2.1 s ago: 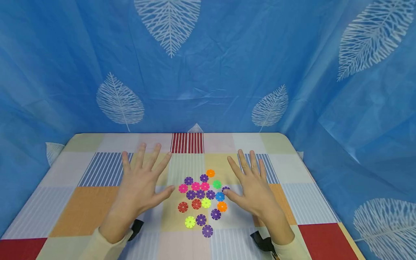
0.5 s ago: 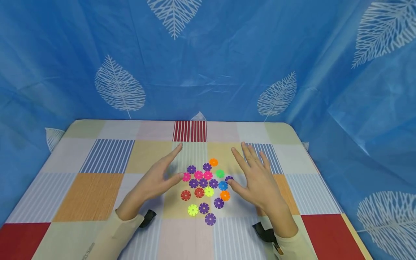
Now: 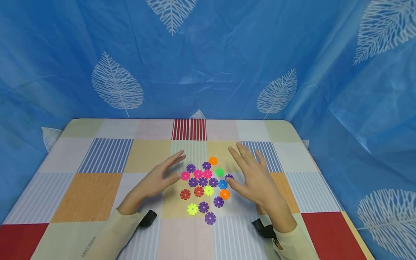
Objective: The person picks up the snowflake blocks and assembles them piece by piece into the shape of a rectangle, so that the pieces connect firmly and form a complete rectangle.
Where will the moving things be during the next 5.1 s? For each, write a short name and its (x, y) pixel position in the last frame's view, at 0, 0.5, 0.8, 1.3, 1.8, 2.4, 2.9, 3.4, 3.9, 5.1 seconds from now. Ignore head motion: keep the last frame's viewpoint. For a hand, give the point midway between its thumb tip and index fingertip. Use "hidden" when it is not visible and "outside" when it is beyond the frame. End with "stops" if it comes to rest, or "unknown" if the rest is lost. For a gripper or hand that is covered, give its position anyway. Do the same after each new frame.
pink snowflake block: (185, 176) (185, 176) (185, 176) (183, 183) (183, 175) (182, 169) (184, 169) (184, 167) (186, 168) (194, 175)
purple snowflake block: (213, 182) (213, 182) (213, 182) (213, 182) (213, 182) (213, 182) (214, 183) (215, 183) (213, 176) (205, 174)
left hand: (183, 164) (185, 174) (185, 177) (183, 184) (182, 177) (181, 171) (182, 171) (184, 169) (186, 169) (193, 177)
right hand: (230, 165) (225, 166) (224, 167) (221, 174) (216, 179) (215, 184) (215, 185) (216, 185) (214, 179) (208, 177)

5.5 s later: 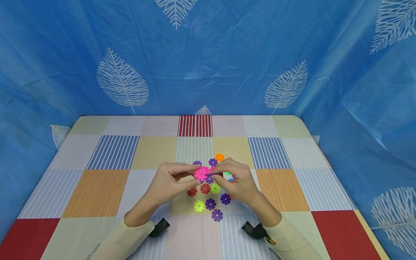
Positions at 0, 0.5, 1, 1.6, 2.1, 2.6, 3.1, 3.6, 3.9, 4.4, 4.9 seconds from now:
pink snowflake block: (201, 173) (201, 178) (201, 181) (201, 181) (192, 173) (189, 174) (184, 180) (185, 175) (186, 175) (189, 177) (190, 178)
purple snowflake block: (213, 173) (214, 178) (212, 181) (211, 181) (203, 173) (199, 174) (193, 178) (195, 174) (196, 174) (199, 175) (200, 175)
yellow snowflake block: (215, 188) (215, 188) (215, 188) (215, 188) (215, 188) (216, 190) (216, 190) (216, 191) (217, 186) (219, 172) (214, 176)
left hand: (201, 176) (205, 179) (206, 181) (209, 183) (198, 175) (196, 176) (198, 179) (200, 176) (201, 176) (205, 179) (204, 178)
right hand: (213, 177) (214, 180) (212, 184) (213, 183) (217, 182) (219, 191) (218, 191) (215, 193) (218, 189) (218, 176) (216, 178)

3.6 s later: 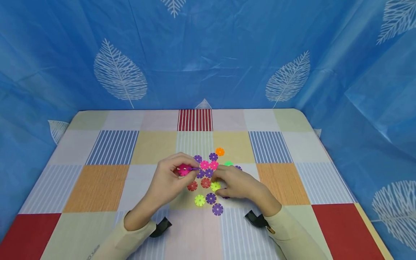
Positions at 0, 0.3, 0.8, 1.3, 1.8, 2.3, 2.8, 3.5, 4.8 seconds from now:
pink snowflake block: (184, 170) (185, 170) (188, 172) (189, 173) (191, 174) (192, 178) (195, 182) (195, 176) (181, 178)
purple snowflake block: (194, 169) (195, 170) (198, 170) (199, 170) (200, 172) (202, 176) (204, 180) (203, 178) (189, 177)
yellow snowflake block: (216, 186) (217, 181) (219, 168) (214, 171) (213, 173) (213, 175) (213, 178) (213, 178) (198, 176)
left hand: (199, 172) (200, 172) (204, 174) (203, 174) (200, 174) (202, 177) (204, 179) (212, 182) (208, 181)
right hand: (215, 188) (218, 184) (218, 172) (215, 173) (214, 175) (214, 179) (214, 181) (214, 183) (224, 192)

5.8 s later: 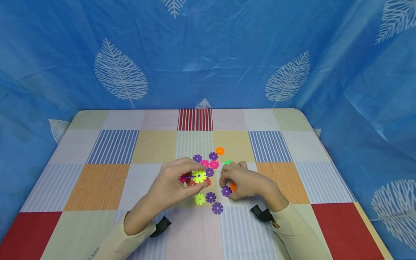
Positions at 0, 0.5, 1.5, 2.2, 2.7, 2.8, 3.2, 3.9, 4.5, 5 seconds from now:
purple snowflake block: (190, 177) (190, 178) (192, 178) (193, 181) (193, 182) (193, 182) (190, 177) (185, 179) stops
yellow snowflake block: (199, 176) (199, 176) (201, 177) (202, 180) (203, 182) (203, 181) (199, 177) (194, 184) (187, 180) (188, 180)
purple snowflake block: (226, 191) (222, 178) (218, 175) (216, 178) (215, 180) (215, 180) (210, 177) (206, 182) (199, 179) (201, 180)
right hand: (228, 194) (224, 181) (217, 178) (216, 180) (214, 183) (214, 183) (214, 179) (212, 182) (229, 168) (233, 179)

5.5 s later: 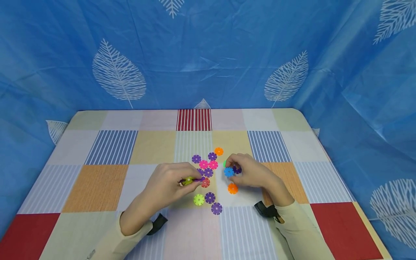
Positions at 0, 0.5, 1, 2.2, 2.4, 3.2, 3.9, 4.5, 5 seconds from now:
blue snowflake block: (229, 172) (220, 172) (213, 174) (209, 180) (209, 178) (206, 179) (203, 177) stops
right hand: (230, 175) (222, 175) (215, 177) (211, 184) (211, 183) (208, 184) (226, 178) (229, 190) (234, 190)

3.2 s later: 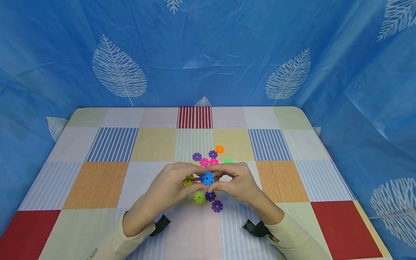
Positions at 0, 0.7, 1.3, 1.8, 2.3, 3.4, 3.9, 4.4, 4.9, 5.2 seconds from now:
orange snowflake block: (234, 187) (234, 187) (232, 185) (232, 187) (225, 174) (216, 173) (212, 176) (211, 176) (212, 174) (213, 173)
right hand: (209, 182) (226, 177) (230, 189) (235, 188) (227, 177) (218, 177) (215, 179) (214, 179) (215, 176) (216, 174)

